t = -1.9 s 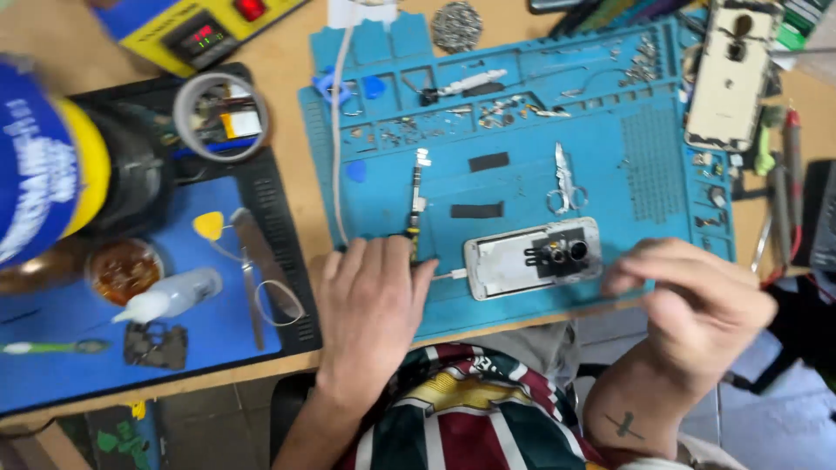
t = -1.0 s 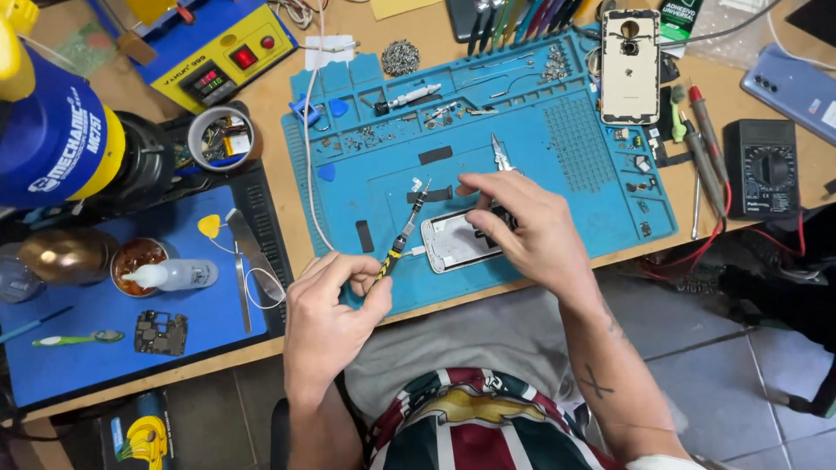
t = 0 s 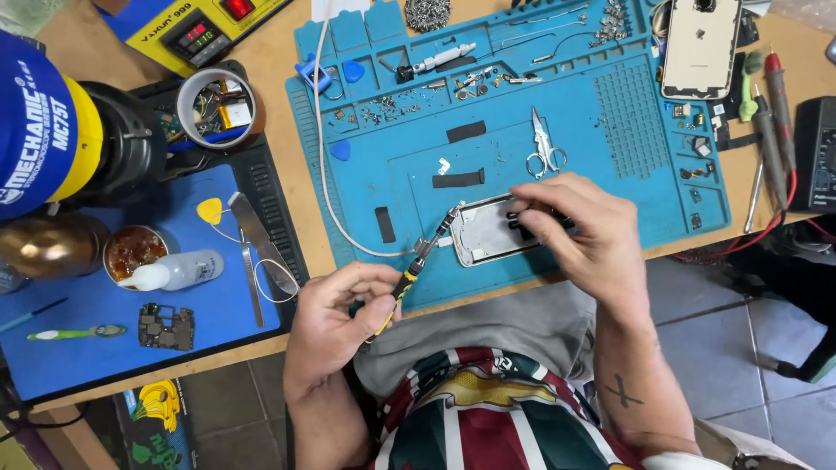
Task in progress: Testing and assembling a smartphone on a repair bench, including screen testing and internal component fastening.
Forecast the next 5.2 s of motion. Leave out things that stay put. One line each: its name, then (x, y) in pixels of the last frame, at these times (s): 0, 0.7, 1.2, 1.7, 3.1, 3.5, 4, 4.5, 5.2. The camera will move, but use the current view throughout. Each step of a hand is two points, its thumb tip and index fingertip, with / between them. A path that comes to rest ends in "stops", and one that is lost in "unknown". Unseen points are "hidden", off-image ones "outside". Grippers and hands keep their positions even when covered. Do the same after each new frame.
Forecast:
black and yellow screwdriver: (411, 273) (406, 251) (404, 228) (478, 271) (515, 189) (519, 172) (484, 193) (473, 209) (471, 189)
opened smartphone: (512, 227) (512, 227) (512, 227) (512, 227) (512, 227) (512, 227) (504, 210) (495, 216) (495, 213)
small silver metal bracket: (443, 166) (443, 166) (417, 195) hidden hidden hidden hidden hidden hidden
left hand: (393, 299)/(402, 281) (387, 284)/(392, 255) (380, 258)/(387, 240) (447, 287)/(453, 273) (532, 211)/(528, 218) (533, 197)/(533, 209) (491, 202)/(494, 194) (477, 197)/(479, 191) (471, 184)/(474, 187)
right hand: (519, 206)/(512, 195) (582, 176)/(588, 169) (587, 180)/(601, 175) (602, 175)/(609, 168) (545, 209)/(533, 199) (560, 194)/(545, 192) (550, 181)/(557, 193) (532, 184)/(535, 189) (533, 183)/(532, 194)

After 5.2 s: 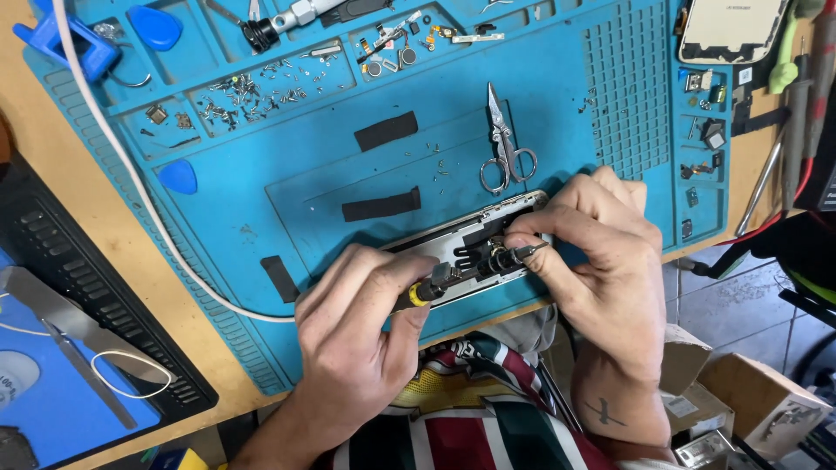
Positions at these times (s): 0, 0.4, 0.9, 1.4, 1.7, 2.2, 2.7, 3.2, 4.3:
black and yellow screwdriver: (426, 291) (431, 291) (438, 289) (436, 292) (515, 307) (560, 263) (516, 313) (470, 325) (565, 422)
opened smartphone: (457, 257) (460, 255) (464, 254) (470, 252) (472, 246) stops
left hand: (426, 302)/(429, 262) (426, 286)/(432, 266) (425, 283)/(435, 264) (440, 305)/(434, 276) (504, 320)/(504, 300) (552, 273)/(557, 262) (513, 325)/(512, 303) (443, 367)/(454, 329) outside/(533, 409)
right hand: (510, 235)/(507, 238) (511, 245)/(506, 240) (515, 236)/(555, 261) (631, 243)/(653, 218) (609, 274)/(616, 256) (603, 241)/(613, 223) (586, 236)/(571, 223) (573, 263)/(564, 251) (558, 270)/(536, 262)

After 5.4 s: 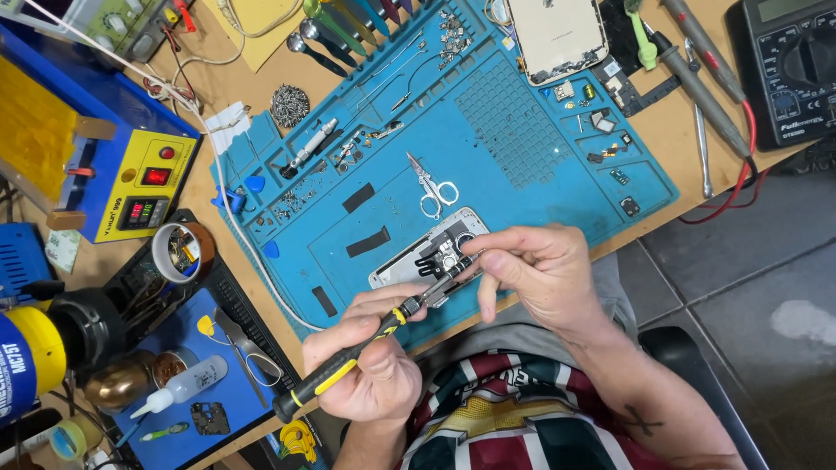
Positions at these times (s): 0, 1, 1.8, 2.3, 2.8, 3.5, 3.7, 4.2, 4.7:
black and yellow screwdriver: (389, 324) (372, 291) (366, 308) (378, 342) (373, 343) (361, 329) (373, 292) (383, 278) (389, 277)
left hand: (376, 351)/(373, 324) (339, 286)/(361, 284) (339, 307)/(353, 300) (364, 360)/(359, 342) (361, 361)/(354, 341) (347, 348)/(349, 328) (372, 303)/(370, 285) (379, 284)/(377, 282) (394, 276)/(391, 277)
right hand: (478, 259)/(463, 251) (480, 277)/(480, 271) (482, 279)/(486, 269) (483, 278)/(485, 267) (475, 284)/(481, 269) (482, 276)/(500, 254) (534, 245)/(556, 245) (531, 251)/(542, 250) (530, 255)/(538, 261)

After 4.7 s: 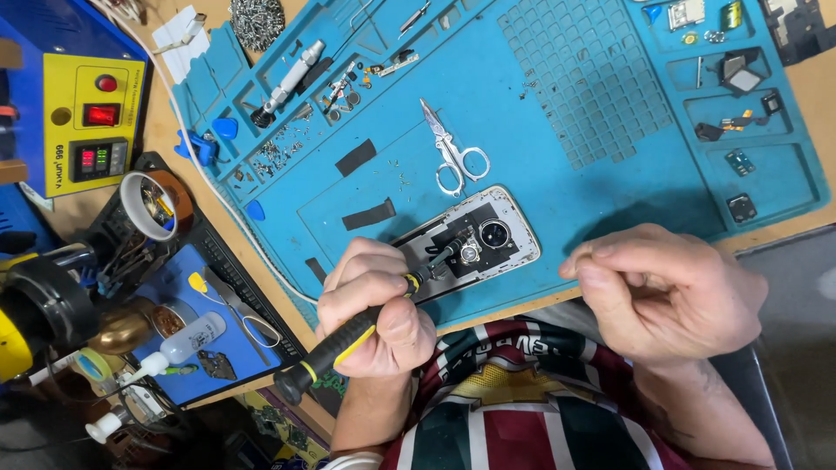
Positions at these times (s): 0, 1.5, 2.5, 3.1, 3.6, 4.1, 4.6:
black and yellow screwdriver: (392, 298) hidden (432, 285) (183, 302) (337, 152) (349, 147) (334, 189)
opened smartphone: (457, 247) (476, 249) (460, 253) (447, 263) stops
left hand: (398, 305)/(396, 289) (471, 260)/(430, 220) (426, 290)/(434, 269) (201, 336)/(218, 276) (348, 163)/(328, 170) (357, 156)/(336, 159) (429, 389)/(392, 394)
right hand: (579, 256)/(587, 262) (406, 246)/(380, 218) (407, 262)/(381, 241) (509, 307)/(514, 244) (513, 275)/(502, 263) (512, 283)/(502, 273) (544, 439)/(499, 448)

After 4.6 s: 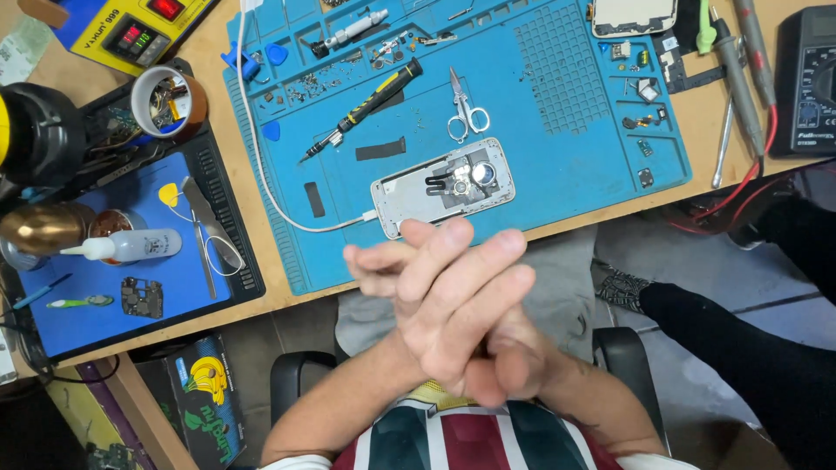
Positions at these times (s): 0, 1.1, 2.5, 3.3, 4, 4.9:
gold phone back cover: (634, 14) (634, 14) (634, 14) outside outside (565, 123)
left hand: (391, 323)/(372, 289) (438, 214)/(429, 190) (544, 252)/(542, 247) (424, 236)/(404, 239) (417, 236)/(400, 236) (390, 253)/(363, 192)
right hand: (517, 295)/(499, 249) (477, 219)/(471, 198) (566, 203)/(482, 187) (600, 11)/outside (688, 38)/outside (565, 170)/(558, 119)

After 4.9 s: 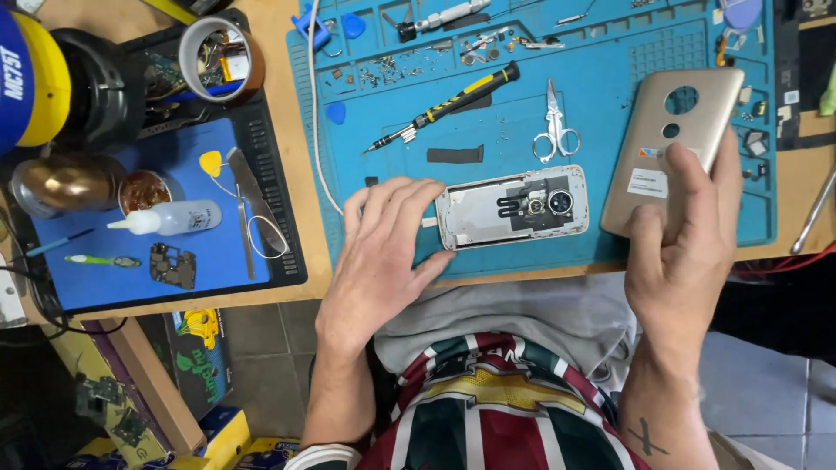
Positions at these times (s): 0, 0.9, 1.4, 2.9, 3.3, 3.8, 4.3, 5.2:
opened smartphone: (512, 208) (509, 212) (504, 214) (505, 223) (514, 224) (522, 212) (516, 183) (474, 226)
white charging cable: (315, 117) (318, 136) (293, 146) (287, 103) stops
left hand: (452, 254)/(440, 191) (415, 218)/(395, 231) (370, 208)/(370, 229) (487, 279)/(487, 212) (475, 261)/(492, 213) (496, 238)/(491, 201) (473, 223)/(484, 192) (465, 238)/(482, 253)
right hand: (662, 205)/(672, 153) (484, 244)/(463, 217) (480, 245)/(464, 220) (531, 248)/(524, 198) (529, 269)/(527, 196) (556, 207)/(554, 181) (551, 209)/(536, 123) (597, 251)/(527, 148)

